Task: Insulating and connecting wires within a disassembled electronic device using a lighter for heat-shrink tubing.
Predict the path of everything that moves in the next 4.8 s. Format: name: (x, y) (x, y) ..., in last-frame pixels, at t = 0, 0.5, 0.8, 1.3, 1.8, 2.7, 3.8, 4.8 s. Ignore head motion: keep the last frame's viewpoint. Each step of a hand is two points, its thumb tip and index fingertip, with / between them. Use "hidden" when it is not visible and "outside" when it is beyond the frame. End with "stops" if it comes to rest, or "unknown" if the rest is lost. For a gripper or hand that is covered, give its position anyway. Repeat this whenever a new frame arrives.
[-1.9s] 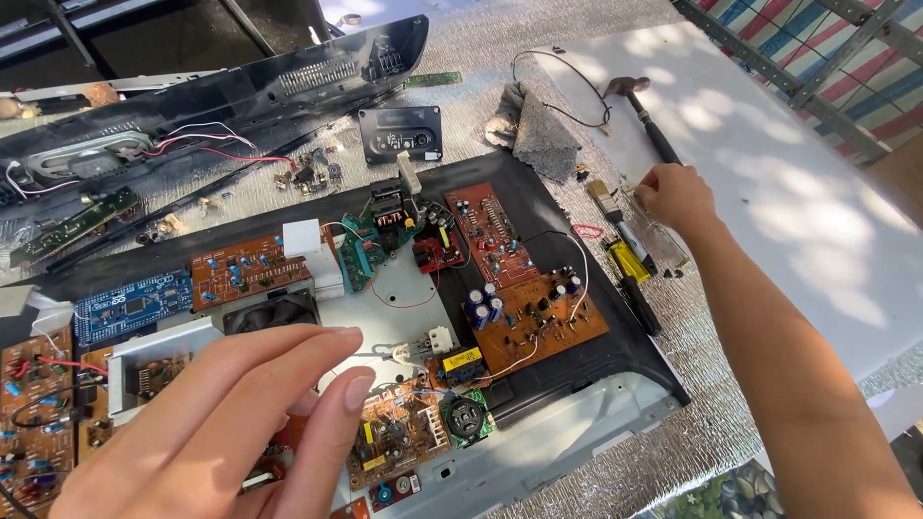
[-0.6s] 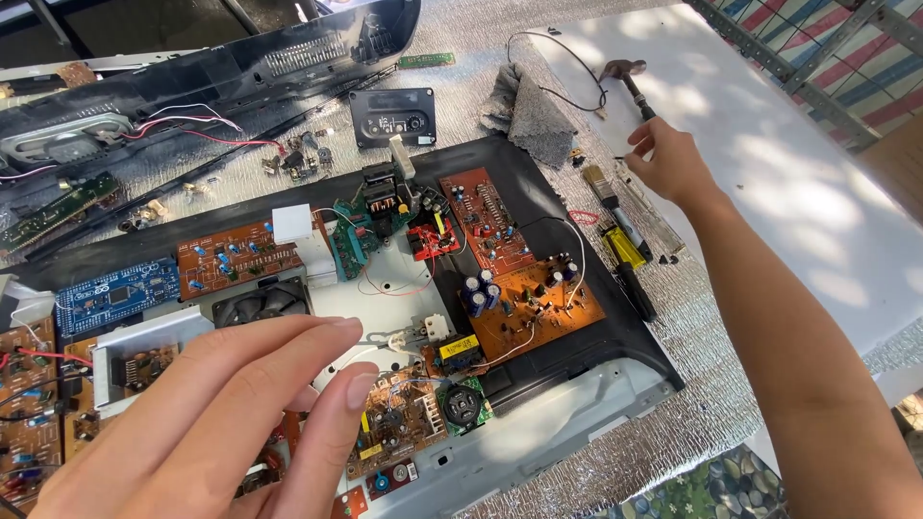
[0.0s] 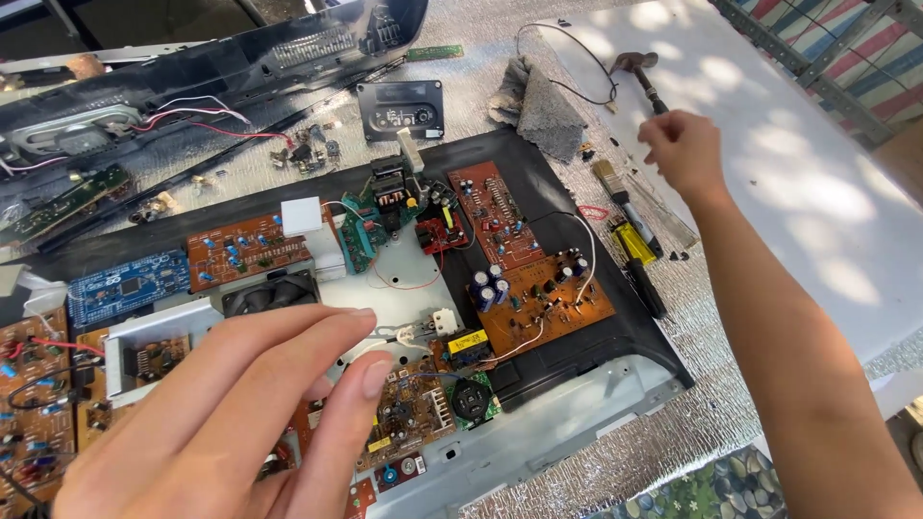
small white plastic multi-pin connector: hidden (441, 281) (409, 273) (419, 280) (434, 276) (426, 282) (435, 271) (471, 261)
left hand: (359, 329)/(355, 306) (423, 323)/(418, 284) (378, 291)/(383, 273) (391, 300)/(392, 284) (393, 305)/(396, 274) (393, 295)/(387, 309) (404, 288)/(393, 309) (425, 297)/(428, 302)
right hand: (646, 126)/(641, 137) (459, 260)/(472, 249) (442, 287)/(431, 260) (438, 273)/(437, 246) (454, 270)/(453, 251) (446, 270)/(430, 270) (444, 277)/(432, 277) (482, 251)/(477, 272)

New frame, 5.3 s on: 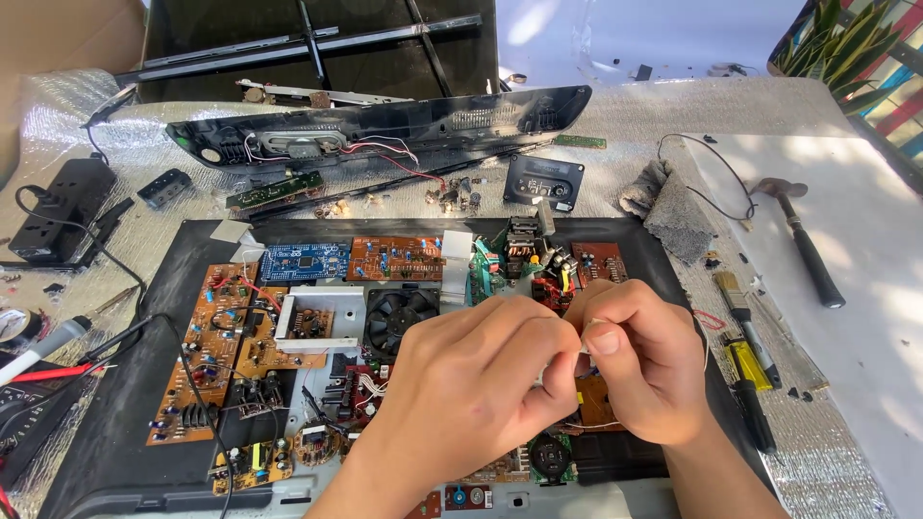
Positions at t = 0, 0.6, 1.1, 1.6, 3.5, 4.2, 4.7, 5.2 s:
small white plastic multi-pin connector: (586, 346) (597, 358) (577, 369) (584, 375) hidden (623, 343) (612, 348) (613, 324)
left hand: (552, 337)/(547, 361) (544, 358)/(563, 366) (549, 351)/(544, 372) (554, 362)/(548, 372) (566, 361)/(566, 352) (601, 347)/(596, 365) (584, 343)/(578, 363) (586, 331)/(580, 327)
right hand: (598, 330)/(594, 345) (618, 359)/(590, 363) (590, 356)/(583, 362) (599, 361)/(589, 367) unknown

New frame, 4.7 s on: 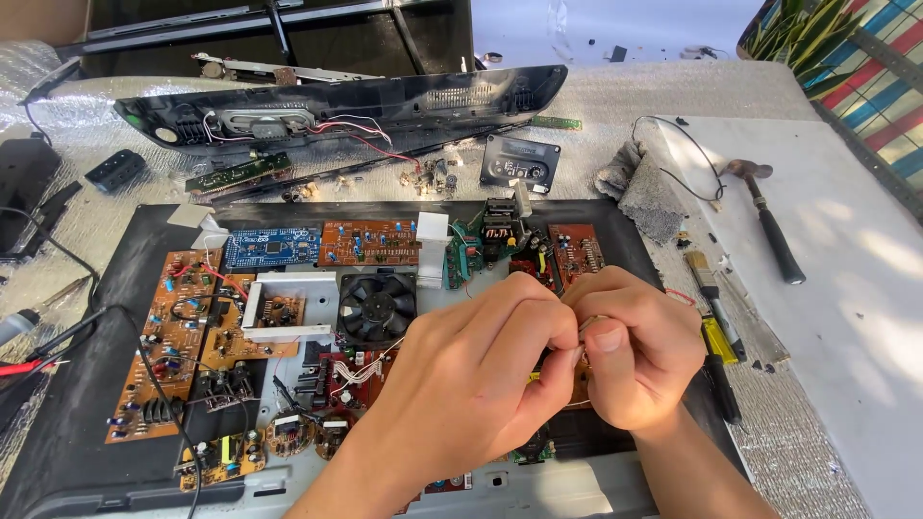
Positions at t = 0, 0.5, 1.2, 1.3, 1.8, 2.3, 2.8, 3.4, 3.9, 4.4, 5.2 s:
small white plastic multi-pin connector: (586, 330) (586, 305) (570, 297) (570, 296) (579, 287) (586, 298) (584, 302) (584, 305) (584, 307) (584, 307) (566, 313)
left hand: (558, 326)/(552, 346) (559, 314)/(554, 309) (534, 303)/(526, 301) (535, 299)/(526, 298) (538, 305)/(530, 310) (555, 315)/(566, 307) (553, 308)/(561, 312) (556, 314)/(564, 310) (556, 314)/(563, 312) (560, 326)/(563, 318) (539, 321)/(525, 343)
right hand: (599, 327)/(577, 327) (591, 313)/(571, 299) (576, 304)/(556, 286) (576, 303)/(555, 281) (594, 293)/(566, 287) (603, 290)/(578, 309) (600, 294)/(571, 313) (601, 297)/(573, 314) (600, 296)/(569, 313) (603, 295)/(574, 315) (575, 311)/(561, 335)

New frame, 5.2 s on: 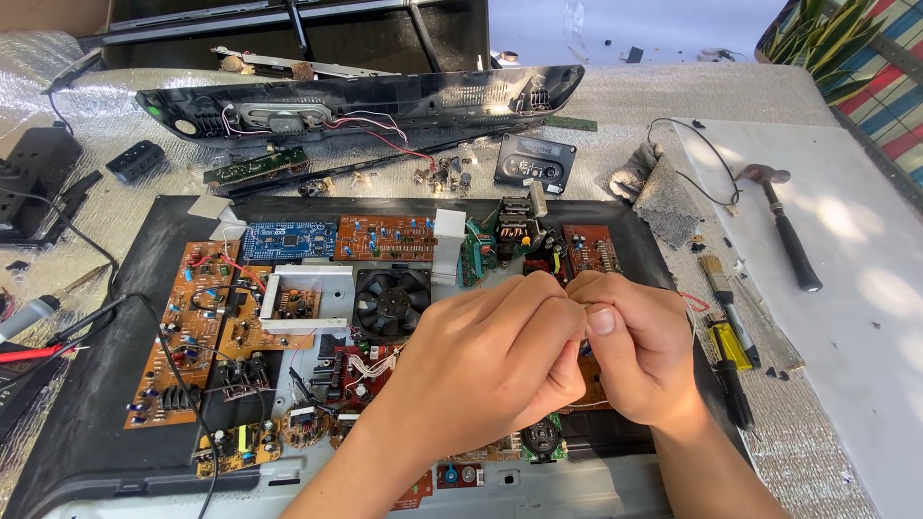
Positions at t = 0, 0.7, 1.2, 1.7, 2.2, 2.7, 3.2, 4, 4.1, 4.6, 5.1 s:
left hand: (561, 319)/(547, 340) (557, 324)/(549, 344) (556, 334)/(553, 344) (567, 329)/(569, 334) (572, 327)/(549, 337) (574, 337)/(557, 343) (575, 333)/(577, 335) (574, 336)/(556, 339) (579, 339)/(561, 335) (588, 343)/(566, 331) (567, 329)/(564, 328)
right hand: (596, 310)/(579, 334) (601, 316)/(581, 339) (603, 319)/(582, 337) (607, 312)/(589, 333) (596, 308)/(577, 331) (598, 315)/(584, 338) (615, 306)/(602, 333) (598, 317)/(583, 340) (599, 317)/(581, 337) (599, 313)/(585, 337) (612, 303)/(591, 334)

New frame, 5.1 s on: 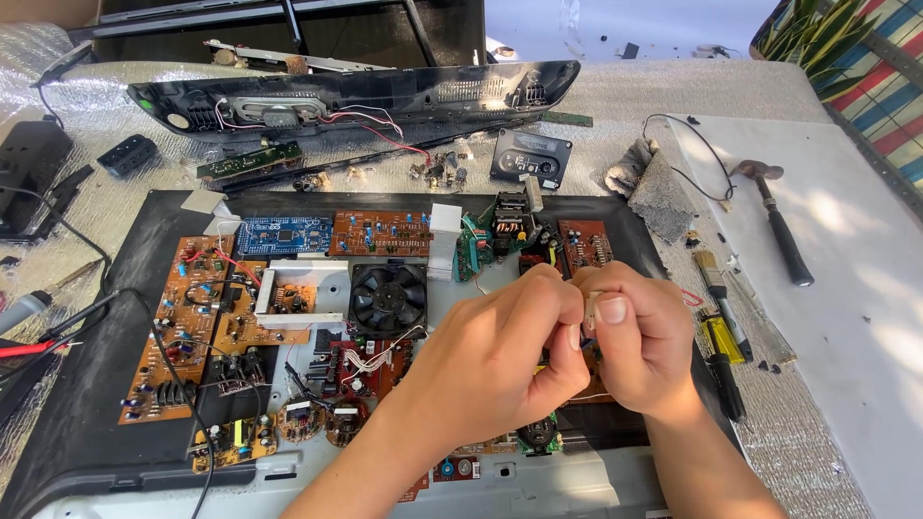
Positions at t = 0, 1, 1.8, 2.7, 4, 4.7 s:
small white plastic multi-pin connector: (591, 307) (592, 304) (588, 302) (589, 307) (595, 321) (619, 309)
left hand: (563, 324)/(559, 324) (561, 316)/(561, 327) (554, 305)/(560, 321) (568, 323)/(568, 323) (580, 325)/(575, 328) (590, 335)/(582, 317)
right hand: (607, 298)/(586, 329) (612, 299)/(590, 326) (604, 292)/(584, 318) (602, 296)/(586, 325) (605, 305)/(586, 336) (636, 304)/(596, 315)

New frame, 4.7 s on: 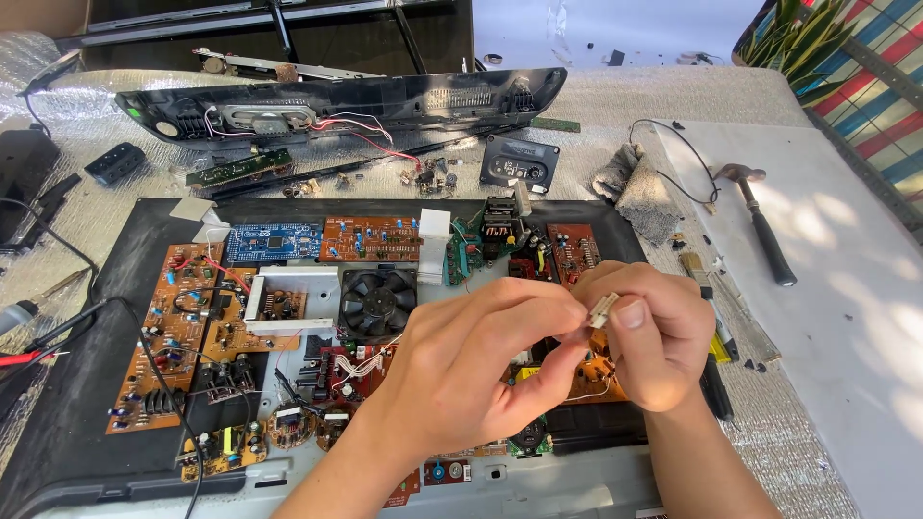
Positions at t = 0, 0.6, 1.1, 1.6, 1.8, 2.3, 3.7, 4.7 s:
small white plastic multi-pin connector: (603, 308) (584, 307) (569, 294) (567, 294) (568, 293) (583, 283) (577, 287) (575, 280)
left hand: (574, 334)/(566, 317) (564, 316)/(568, 288) (539, 301)/(554, 257) (539, 297)/(561, 253) (537, 300)/(562, 273) (548, 303)/(560, 280) (554, 291)/(550, 279) (543, 290)/(548, 287)
right hand: (619, 303)/(582, 316) (597, 311)/(565, 297) (575, 303)/(558, 282) (574, 299)/(555, 281) (576, 298)/(559, 285) (588, 286)/(561, 291) (585, 284)/(562, 266) (584, 278)/(559, 287)

